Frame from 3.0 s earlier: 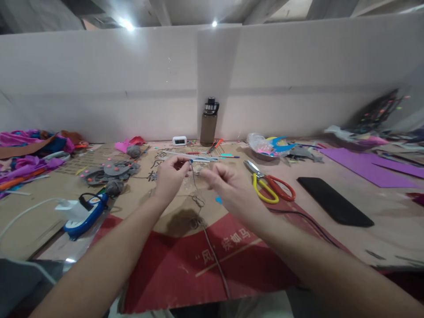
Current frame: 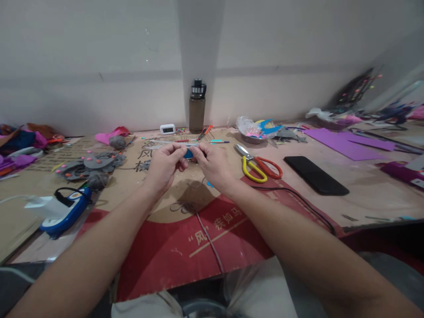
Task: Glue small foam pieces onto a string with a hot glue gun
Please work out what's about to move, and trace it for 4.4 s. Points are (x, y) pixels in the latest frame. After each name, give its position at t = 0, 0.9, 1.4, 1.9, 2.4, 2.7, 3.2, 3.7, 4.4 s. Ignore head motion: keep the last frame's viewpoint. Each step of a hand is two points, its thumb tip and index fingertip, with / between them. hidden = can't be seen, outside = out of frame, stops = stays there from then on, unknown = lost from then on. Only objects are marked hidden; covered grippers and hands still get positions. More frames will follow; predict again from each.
blue hot glue gun: (207, 160) (207, 160) (207, 160) (207, 160) (207, 160) (207, 160) (207, 160) (212, 160) (210, 130)
small blue foam piece: (189, 154) (187, 154) (187, 156) (193, 154) (189, 154) (188, 153) (178, 143) (169, 138) (170, 144)
gray string: (185, 207) (186, 207) (185, 205) (188, 204) (186, 205) (186, 206) (188, 203) (185, 197) (183, 198)
left hand: (188, 149)/(187, 152) (188, 148)/(187, 153) (189, 148)/(186, 152) (188, 147)/(192, 152) (190, 152)/(191, 154) (189, 149)/(190, 152) (177, 141)/(177, 141) (168, 137)/(167, 140) (169, 142)/(167, 145)
right hand: (191, 146)/(195, 160) (192, 146)/(197, 162) (191, 150)/(198, 162) (198, 148)/(198, 152) (195, 151)/(195, 151) (195, 152)/(197, 155) (188, 160)/(184, 166) (209, 149)/(212, 156) (207, 152)/(203, 139)

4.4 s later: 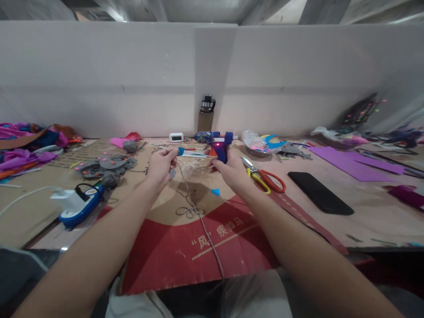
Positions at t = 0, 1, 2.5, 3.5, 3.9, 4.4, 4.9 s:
blue hot glue gun: (219, 141) (207, 150) (207, 150) (213, 150) (221, 160) (231, 169) (231, 169)
small blue foam piece: (181, 151) (181, 152) (181, 151) (180, 149) (185, 149) (191, 150) (192, 153)
left hand: (180, 149)/(179, 151) (181, 150)/(181, 152) (180, 148)/(180, 151) (179, 148)/(179, 150) (183, 148)/(185, 146) (187, 149)/(189, 148) (189, 150)/(190, 151)
right hand: (214, 160)/(212, 148) (206, 166)/(204, 159) (207, 166)/(206, 155) (210, 164)/(211, 156) (218, 158)/(225, 153) (195, 150)/(196, 154) (199, 150)/(199, 156)

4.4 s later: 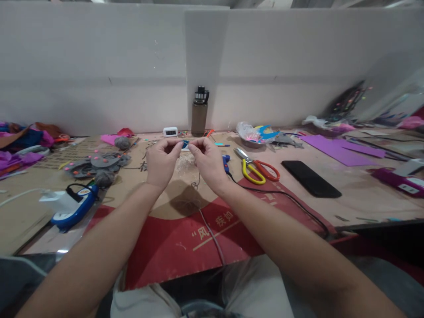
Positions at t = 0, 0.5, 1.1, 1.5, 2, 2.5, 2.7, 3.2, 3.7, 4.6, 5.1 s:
small blue foam piece: (185, 144) (187, 147) (188, 148) (190, 149) (193, 151) (192, 152) (191, 151) (191, 151) (194, 151) (190, 159) (189, 155)
left hand: (182, 143)/(183, 142) (184, 144)/(184, 145) (184, 145)/(184, 146) (187, 145)/(186, 147) (193, 148)/(194, 150) (192, 147)/(192, 153) (191, 146)/(191, 151) (192, 147)/(193, 150) (190, 144)/(195, 148) (191, 156)/(194, 156) (188, 153)/(190, 153)
right hand: (190, 144)/(191, 148) (193, 143)/(194, 149) (193, 143)/(194, 150) (196, 143)/(197, 150) (197, 145)/(199, 150) (196, 147)/(197, 151) (197, 147)/(196, 149) (197, 146)/(197, 149) (199, 146)/(201, 151) (194, 155)/(195, 157) (195, 154)/(194, 152)

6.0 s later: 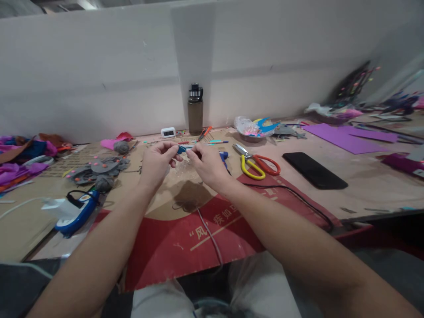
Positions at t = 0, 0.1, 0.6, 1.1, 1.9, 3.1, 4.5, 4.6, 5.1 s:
blue hot glue gun: (223, 157) (223, 157) (223, 157) (213, 156) (205, 132) (184, 147) stops
small blue foam piece: (182, 149) (174, 144) (130, 132) (156, 138) (165, 146) stops
left hand: (179, 146)/(179, 148) (171, 143)/(171, 142) (129, 133)/(128, 132) (153, 136)/(153, 137) (162, 143)/(162, 145) (166, 144)/(166, 146) stops
right hand: (188, 150)/(192, 159) (183, 156)/(184, 163) (173, 183)/(176, 190) (214, 163)/(219, 162) (207, 150)/(204, 143) (189, 159)/(187, 153) stops

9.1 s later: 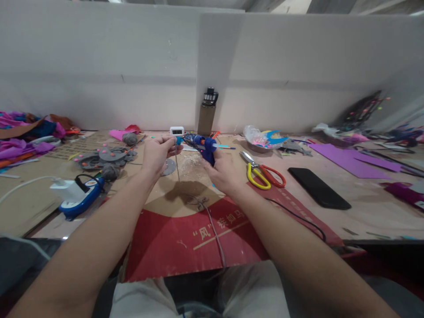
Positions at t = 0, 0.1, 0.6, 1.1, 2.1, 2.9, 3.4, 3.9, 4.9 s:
blue hot glue gun: (205, 144) (204, 144) (202, 145) (203, 145) (204, 145) (203, 145) (205, 144) (205, 144) (219, 158)
gray string: (197, 202) (198, 202) (198, 202) (197, 201) (198, 202) (198, 201) (198, 201) (199, 202) (191, 196)
right hand: (201, 158)/(200, 148) (201, 157)/(200, 148) (199, 158)/(199, 147) (200, 158)/(200, 147) (201, 158)/(200, 147) (200, 158)/(199, 147) (201, 157)/(201, 145) (202, 157)/(201, 147) (218, 148)/(219, 153)

